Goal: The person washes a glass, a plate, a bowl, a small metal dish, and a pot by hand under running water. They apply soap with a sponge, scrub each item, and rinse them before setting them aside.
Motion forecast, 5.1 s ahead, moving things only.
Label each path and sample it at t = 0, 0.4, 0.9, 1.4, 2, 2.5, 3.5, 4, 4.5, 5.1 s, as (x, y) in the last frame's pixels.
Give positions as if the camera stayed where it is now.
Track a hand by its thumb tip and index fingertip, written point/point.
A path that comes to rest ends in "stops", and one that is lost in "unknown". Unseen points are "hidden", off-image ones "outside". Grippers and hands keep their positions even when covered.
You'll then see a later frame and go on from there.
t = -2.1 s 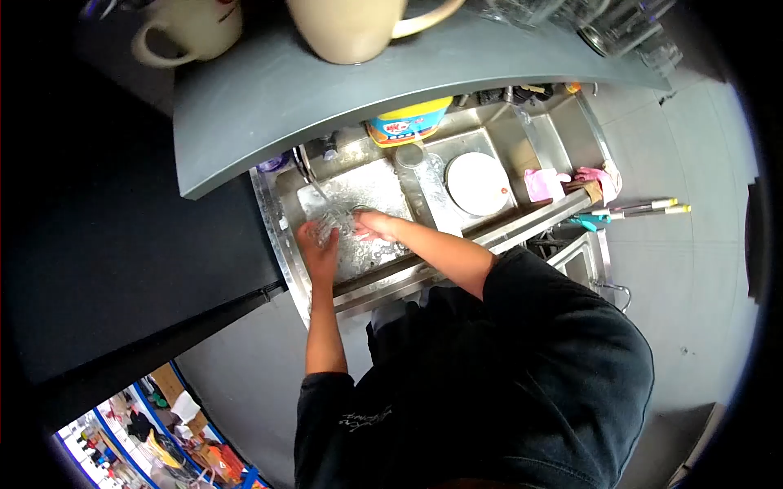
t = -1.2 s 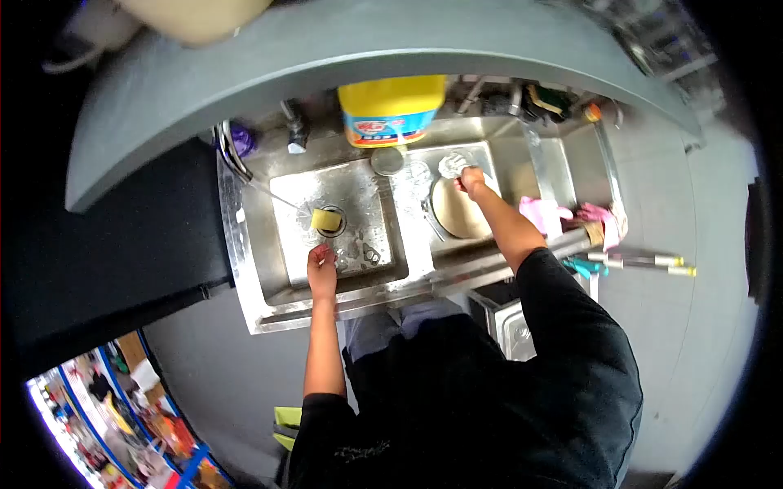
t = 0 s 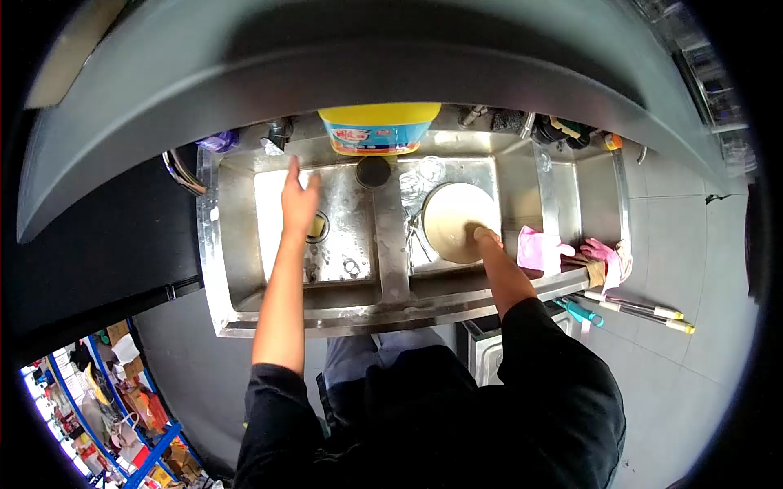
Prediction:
cream plate with red logo: (461, 222) (458, 220) (465, 231) (443, 243) (261, 207) (272, 184) (267, 254) (240, 250) (238, 246) (242, 240)
left hand: (316, 176)/(295, 161) (347, 297)/(346, 287) (345, 290)/(346, 279) (398, 294)/(384, 266) (245, 265)/(248, 241) (254, 240)/(259, 219) (249, 305)/(248, 288) (226, 303)/(223, 288) (219, 298)/(216, 283) (222, 292)/(219, 277)
right hand: (483, 233)/(493, 235) (472, 242)/(473, 245) (484, 250)/(488, 247) (483, 287)/(485, 274) (344, 89)/(345, 58) (339, 79)/(348, 67) (264, 142)/(262, 131) (270, 150)/(263, 145) (317, 216)/(310, 216) (316, 219)/(311, 220)

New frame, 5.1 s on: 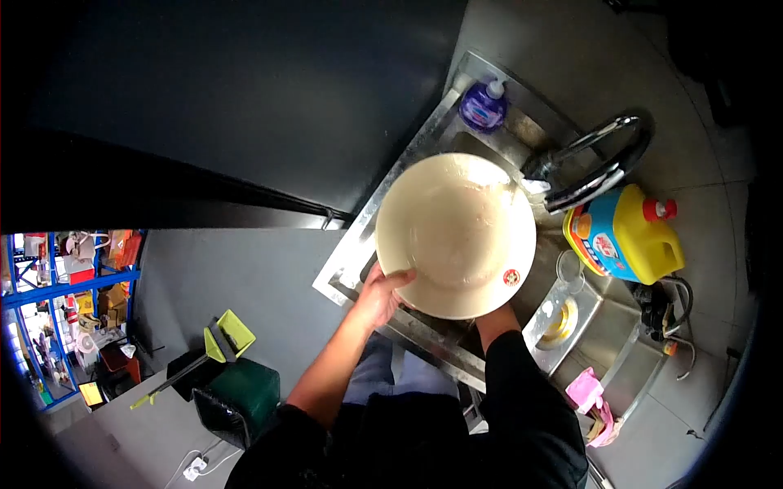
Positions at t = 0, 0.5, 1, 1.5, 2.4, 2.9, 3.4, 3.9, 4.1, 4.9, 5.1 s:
cream plate with red logo: (455, 236) (457, 243) (487, 249) (489, 244) (492, 247) (485, 241) (476, 239) (463, 245) (466, 248) (473, 248) (478, 252)
yellow and green sponge: hidden (555, 270) (512, 215) (525, 243) (516, 258) (483, 271) (547, 252) (531, 261) (532, 262) (530, 283) (521, 249)
left hand: (407, 274)/(410, 254) (421, 281)/(421, 260) (446, 281)/(450, 258) (448, 277)/(450, 253) (453, 282)/(456, 260) (449, 279)/(450, 257) (432, 273)/(434, 249) (431, 276)/(430, 252) (435, 272)/(433, 247) (445, 275)/(443, 266) (446, 267)/(446, 263)
right hand: (476, 247)/(470, 242) (555, 271)/(559, 266) (490, 226)/(497, 190) (494, 255)/(501, 218) (487, 267)/(496, 229) (473, 279)/(473, 245) (530, 242)/(525, 235) (532, 259)/(524, 247) (516, 254)/(514, 248) (517, 273)/(524, 265) (498, 254)/(524, 230)

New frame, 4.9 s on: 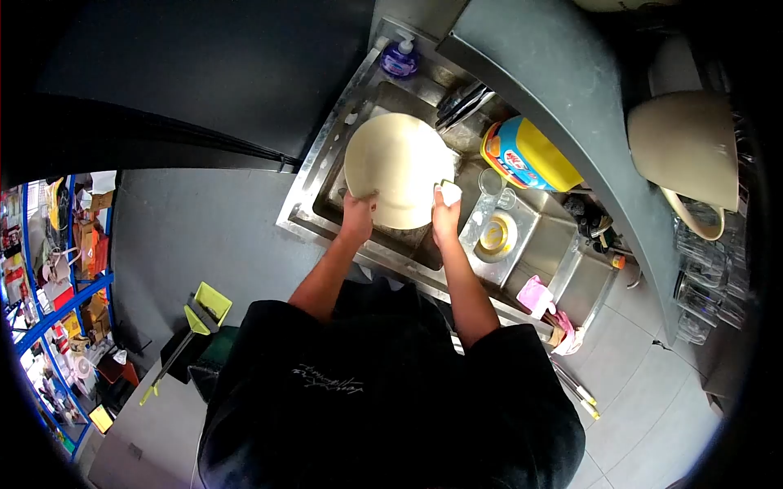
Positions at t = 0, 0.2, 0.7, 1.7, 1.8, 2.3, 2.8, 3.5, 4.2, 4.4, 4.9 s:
cream plate with red logo: (398, 171) (399, 172) (397, 179) (412, 186) (408, 180) (398, 158) (392, 171) (395, 172) (394, 172) (395, 180) (402, 180)
yellow and green sponge: (449, 193) (435, 166) (414, 153) (400, 142) (433, 140) (409, 209) (441, 187) (448, 191) (450, 195) (450, 165) (430, 143)
left hand: (377, 194)/(374, 187) (376, 187)/(376, 183) (371, 193)/(371, 186) (365, 180)/(374, 182) (367, 177)/(376, 176) (383, 183)/(379, 173) (376, 192)/(370, 177) (377, 193)/(371, 178) (376, 198)/(372, 181) (368, 197)/(369, 182) (375, 198)/(374, 184)
right hand: (437, 187)/(445, 181) (418, 173)/(438, 153) (398, 166)/(409, 136) (387, 149)/(397, 122) (418, 142)/(433, 123) (419, 189)/(419, 194) (428, 172)/(423, 173) (434, 178)/(432, 179) (429, 183)/(434, 178) (429, 164)/(450, 149) (408, 145)/(429, 121)

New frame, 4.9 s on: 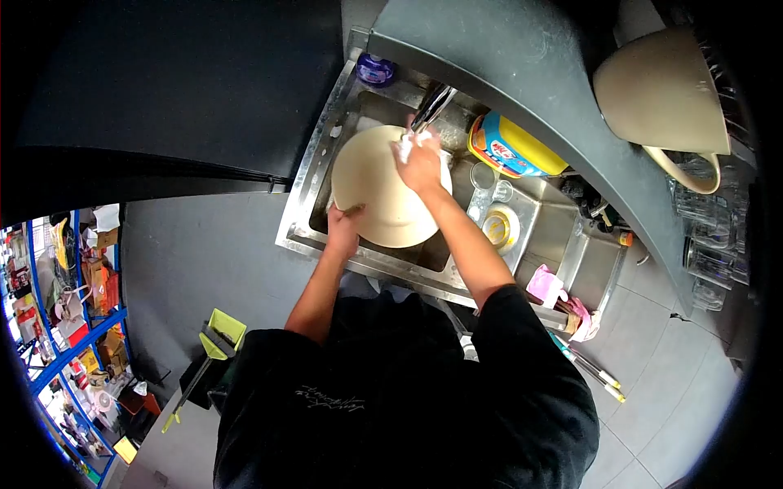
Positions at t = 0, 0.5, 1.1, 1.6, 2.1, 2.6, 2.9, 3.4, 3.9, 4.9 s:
cream plate with red logo: (389, 186) (401, 190) (398, 191) (391, 180) (394, 183) (391, 186) (386, 178) (383, 181) (383, 179) (376, 176)
yellow and green sponge: (412, 145) (383, 159) (411, 162) (416, 193) (430, 172) (432, 158) (434, 197) (439, 176) stops
left hand: (365, 207)/(362, 193) (351, 192)/(363, 187) (351, 194)/(365, 188) (349, 179)/(362, 180) (364, 189)/(368, 180) (359, 191)/(362, 182) (357, 187)/(356, 172) (362, 203)/(361, 191) (363, 208)/(360, 191) (359, 204)/(357, 194)
right hand: (391, 150)/(408, 123) (374, 167)/(380, 135) (394, 166)/(407, 138) (399, 212)/(412, 166) (415, 178)/(425, 148) (414, 163)/(432, 145) (425, 179)/(415, 179) (419, 173)/(420, 171) stops

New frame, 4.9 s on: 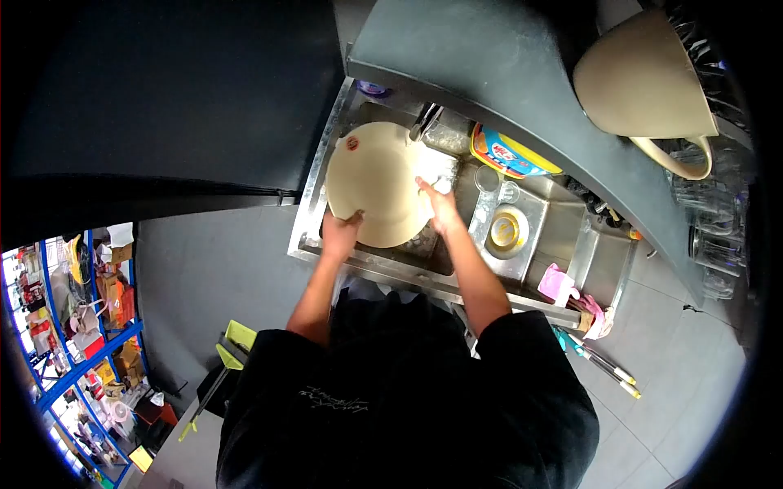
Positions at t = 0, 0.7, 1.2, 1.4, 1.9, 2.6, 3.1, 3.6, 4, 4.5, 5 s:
cream plate with red logo: (380, 185) (389, 187) (389, 189) (377, 175) (402, 187) (384, 190) (381, 179) (384, 189) (390, 203) (463, 267) (572, 295)
yellow and green sponge: (439, 186) (429, 161) (395, 142) (434, 176) (449, 212) (393, 194) (406, 198) (412, 189) (402, 186) stops
left hand: (365, 213)/(363, 203) (377, 219)/(376, 209) (378, 219)/(377, 205) (372, 207)/(368, 191) (390, 226)/(388, 202) (376, 205)/(375, 204) (364, 188)/(367, 186) (373, 200)/(373, 195) (381, 237)/(381, 229) (437, 304)/(456, 299) (500, 257)/(499, 257)
right hand: (419, 180)/(418, 177) (411, 158)/(433, 148) (385, 143)/(395, 129) (419, 172)/(421, 169) (444, 199)/(439, 198) (382, 189)/(393, 167) (398, 190)/(402, 171) (430, 170)/(423, 176) (437, 212)/(413, 217) (477, 304)/(475, 294) (570, 317)/(573, 315)

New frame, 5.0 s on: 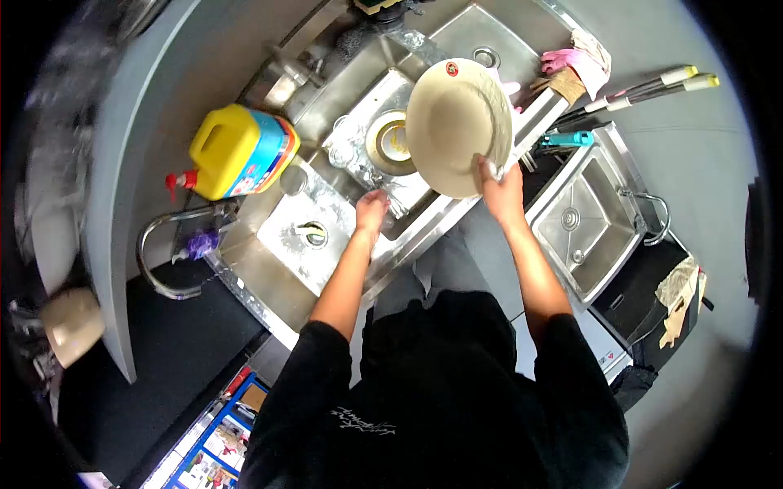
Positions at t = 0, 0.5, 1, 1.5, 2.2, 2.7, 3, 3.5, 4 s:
cream plate with red logo: (460, 128) (459, 124) (465, 111) (413, 108) (408, 137) (417, 139) (413, 140) (396, 148) (396, 148)
yellow and green sponge: (311, 230) (311, 230) (311, 230) (311, 230) (311, 230) (311, 230) (311, 230) (309, 232) (288, 210)
small metal dish: (393, 143) (393, 143) (393, 149) (362, 218) (303, 283) (299, 299) (295, 301) (278, 320) (260, 299)
left hand: (382, 194)/(385, 192) (404, 167)/(406, 166) (389, 165)/(386, 161) (353, 250)/(347, 243) (318, 318)/(314, 311) (311, 330)/(302, 327) (304, 329)/(295, 325) (283, 345)/(275, 341) (269, 326)/(256, 321)
right hand: (482, 158)/(488, 145) (482, 147)/(486, 144) (492, 134)/(495, 126) (433, 116)/(444, 111) (436, 154)/(426, 137) (434, 149)/(434, 148) (429, 145)/(435, 139) (306, 249)/(307, 238) (283, 230)/(288, 224)

